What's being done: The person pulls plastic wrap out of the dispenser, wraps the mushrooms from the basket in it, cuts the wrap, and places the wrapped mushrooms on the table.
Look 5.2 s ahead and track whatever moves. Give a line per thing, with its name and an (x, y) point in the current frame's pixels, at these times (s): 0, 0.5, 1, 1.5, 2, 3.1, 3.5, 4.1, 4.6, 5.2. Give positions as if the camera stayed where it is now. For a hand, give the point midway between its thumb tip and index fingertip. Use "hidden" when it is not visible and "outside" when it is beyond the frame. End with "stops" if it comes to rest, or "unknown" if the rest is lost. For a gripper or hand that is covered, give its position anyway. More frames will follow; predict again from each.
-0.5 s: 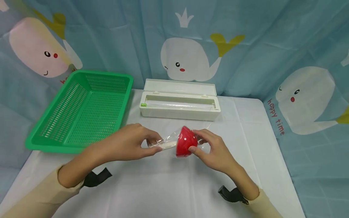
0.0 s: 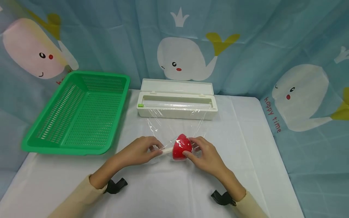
red-capped toy mushroom with white stem: (178, 148) (176, 143) (175, 139) (174, 137) (173, 136) (171, 136) stops
sheet of clear plastic wrap: (177, 130) (172, 140) (172, 135) (171, 133) (169, 134) (166, 134) stops
left hand: (157, 153) (158, 144) (160, 148) (158, 143) (159, 143) (153, 129) (137, 107) (138, 107) (140, 107) (152, 107)
right hand: (182, 148) (181, 139) (175, 136) (173, 138) (173, 137) (172, 134) (172, 134) stops

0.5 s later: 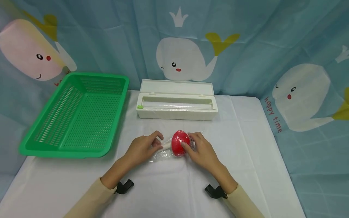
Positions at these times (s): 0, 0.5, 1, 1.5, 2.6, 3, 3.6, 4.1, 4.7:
red-capped toy mushroom with white stem: (177, 144) (175, 140) (174, 138) (173, 137) (171, 138) stops
sheet of clear plastic wrap: (172, 141) (172, 137) (171, 135) (170, 135) (166, 135) stops
left hand: (158, 146) (160, 149) (158, 144) (159, 144) (153, 131) (137, 108) (137, 108) (139, 108) (151, 109)
right hand: (181, 140) (175, 138) (173, 139) (173, 138) (173, 135) (172, 135) stops

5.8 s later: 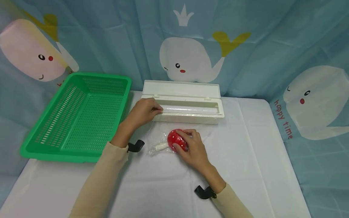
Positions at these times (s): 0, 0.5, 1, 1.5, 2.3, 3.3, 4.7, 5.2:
sheet of clear plastic wrap: (168, 141) (169, 141) (169, 141) (169, 141) (168, 141) (172, 142) (172, 148) (172, 148)
left hand: (158, 112) (162, 112) (164, 113) (166, 113) (170, 113) (193, 114) (216, 116) (219, 117)

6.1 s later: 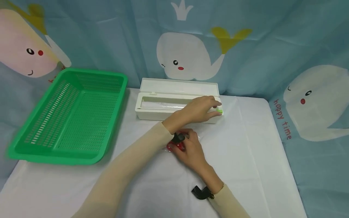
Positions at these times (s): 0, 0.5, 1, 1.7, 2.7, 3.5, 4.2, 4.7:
red-capped toy mushroom with white stem: (174, 145) (172, 143) (172, 142) (172, 142) (178, 137) (177, 132) (181, 134) (183, 141)
sheet of clear plastic wrap: (168, 146) (167, 145) (170, 143) (170, 142) (179, 137) (178, 132) (179, 135) (182, 142)
left hand: (217, 110) (185, 118) (162, 148) (157, 149) (163, 138) (166, 143) (171, 147) (170, 152)
right hand: (168, 141) (169, 139) (169, 140) (171, 144) (179, 135) (191, 133) (186, 131) (182, 134)

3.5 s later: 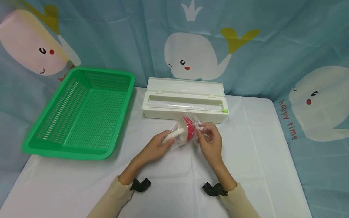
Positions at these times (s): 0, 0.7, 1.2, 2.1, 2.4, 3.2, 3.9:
red-capped toy mushroom with white stem: (183, 130) (187, 132) (189, 139) (185, 144) stops
sheet of clear plastic wrap: (184, 131) (186, 133) (188, 140) (185, 144) (183, 145) (186, 141) (183, 142)
left hand: (172, 141) (177, 145) (176, 149) (180, 157) (175, 158) (172, 154) (170, 143)
right hand: (197, 131) (193, 130) (188, 132) (177, 138) (174, 142) (179, 137) (181, 137)

